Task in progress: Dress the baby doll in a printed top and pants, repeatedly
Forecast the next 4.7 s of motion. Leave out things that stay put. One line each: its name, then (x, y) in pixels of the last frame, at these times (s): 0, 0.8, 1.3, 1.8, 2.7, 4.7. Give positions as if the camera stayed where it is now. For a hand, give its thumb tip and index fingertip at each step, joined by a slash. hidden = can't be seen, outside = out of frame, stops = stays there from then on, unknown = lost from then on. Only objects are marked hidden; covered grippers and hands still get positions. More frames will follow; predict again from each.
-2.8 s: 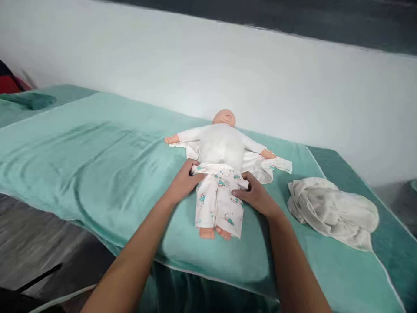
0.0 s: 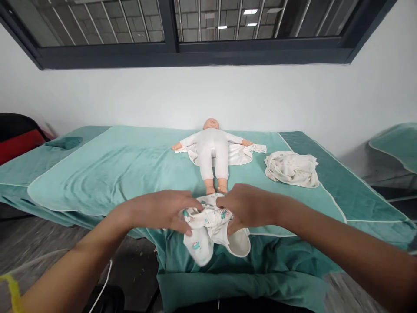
baby doll with white cloth body: (212, 146) (212, 146) (212, 146) (212, 146) (212, 146) (144, 135)
white baby pants with teal print: (212, 226) (210, 209) (200, 181) (199, 196) hidden (163, 168)
left hand: (191, 222)/(198, 214) (190, 187)/(181, 182) (192, 161)/(179, 159) (184, 156)/(176, 162) unknown
right hand: (227, 229)/(230, 214) (191, 185)/(209, 175) (190, 160)/(219, 158) (208, 204)/(223, 199) (201, 147)/(204, 152) unknown

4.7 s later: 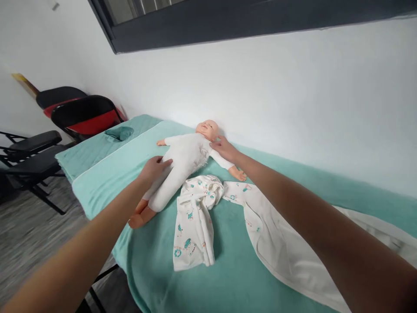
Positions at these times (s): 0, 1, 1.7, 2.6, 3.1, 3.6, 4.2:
baby doll with white cloth body: (184, 156) (180, 165) stops
white baby pants with teal print: (195, 217) hidden outside outside outside hidden hidden
white baby top with teal print: (296, 248) outside outside outside outside hidden hidden

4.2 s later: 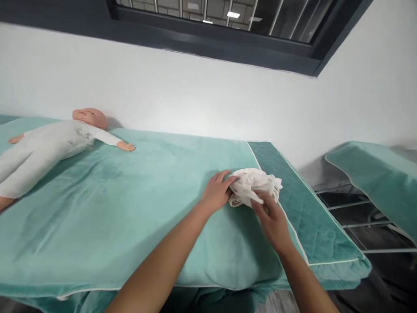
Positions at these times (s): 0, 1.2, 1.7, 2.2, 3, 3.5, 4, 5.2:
cream baby top with beige print: (248, 187) (194, 165) (162, 173) (162, 173) (97, 222) (146, 199) (153, 206) (181, 203)
crumpled cream printed baby pants: (264, 187) (234, 161) (257, 173) (251, 201) (256, 197) stops
left hand: (231, 190)/(236, 178) (171, 148)/(182, 147) (132, 152)/(141, 152) (134, 152)/(138, 154) (105, 135)/(98, 128) (90, 133)/(82, 128) (117, 130)/(109, 132) (122, 161)/(125, 155)
right hand: (254, 198)/(251, 194) (230, 160)/(231, 156) (267, 161)/(268, 155) (249, 182)/(250, 180) (126, 154)/(137, 145) (165, 134)/(162, 131) (219, 136)/(209, 131) (213, 155)/(214, 153)

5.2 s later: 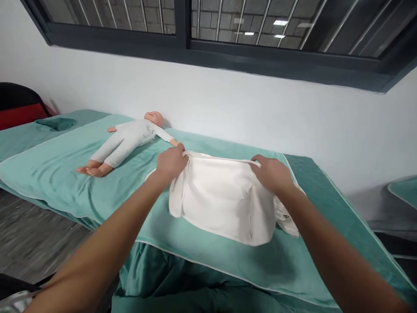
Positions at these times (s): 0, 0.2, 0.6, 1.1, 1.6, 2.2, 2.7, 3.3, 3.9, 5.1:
cream baby top with beige print: (222, 197) (220, 195) (216, 196) (214, 180) (215, 179) (213, 177) (212, 178) (207, 176) stops
left hand: (183, 155)/(183, 151) (199, 170)/(203, 165) (207, 171)/(202, 165) (205, 157)/(200, 153) (206, 160)/(200, 154) (208, 169)/(201, 161) (204, 172)/(201, 162) (170, 173)/(169, 164) (168, 160)/(166, 154) (161, 161)/(165, 158)
right hand: (255, 162)/(253, 160) (235, 169)/(233, 162) (222, 174)/(229, 167) (221, 163)/(227, 157) (221, 163)/(226, 158) (216, 168)/(223, 163) (213, 168)/(216, 162) (203, 165)/(210, 158) (199, 160)/(205, 154) (199, 160)/(205, 154)

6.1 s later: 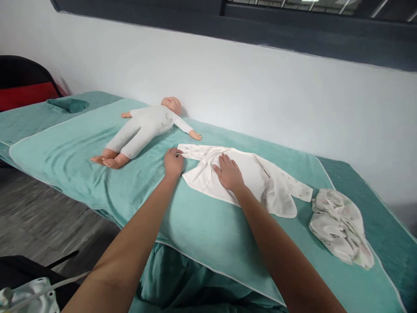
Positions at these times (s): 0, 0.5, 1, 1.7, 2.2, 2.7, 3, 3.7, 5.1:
right hand: (214, 165)/(219, 156) (199, 174)/(208, 162) (190, 204)/(199, 182) (288, 189)/(289, 186) (261, 189)/(256, 181) (300, 188)/(309, 188) (313, 182)/(313, 177) (269, 181)/(267, 169) (247, 169)/(252, 164)

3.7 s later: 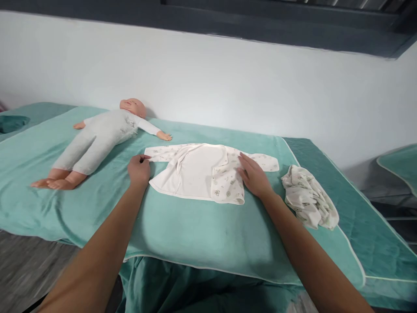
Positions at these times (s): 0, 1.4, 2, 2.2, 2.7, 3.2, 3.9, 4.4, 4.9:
left hand: (146, 161)/(150, 158) (146, 159)/(147, 157) (144, 157)/(143, 153) (134, 162)/(135, 157) (222, 191)/(216, 181) (245, 197)/(251, 194) (227, 192)/(235, 183) (239, 198)/(245, 187) (229, 196)/(238, 185)
right hand: (239, 169)/(237, 157) (218, 161)/(223, 155) (215, 158)/(215, 162) (221, 154)/(225, 160) (238, 156)/(238, 150) (244, 158)/(243, 149) (245, 157)/(244, 149) (244, 156)/(242, 151) (244, 153)/(240, 150)

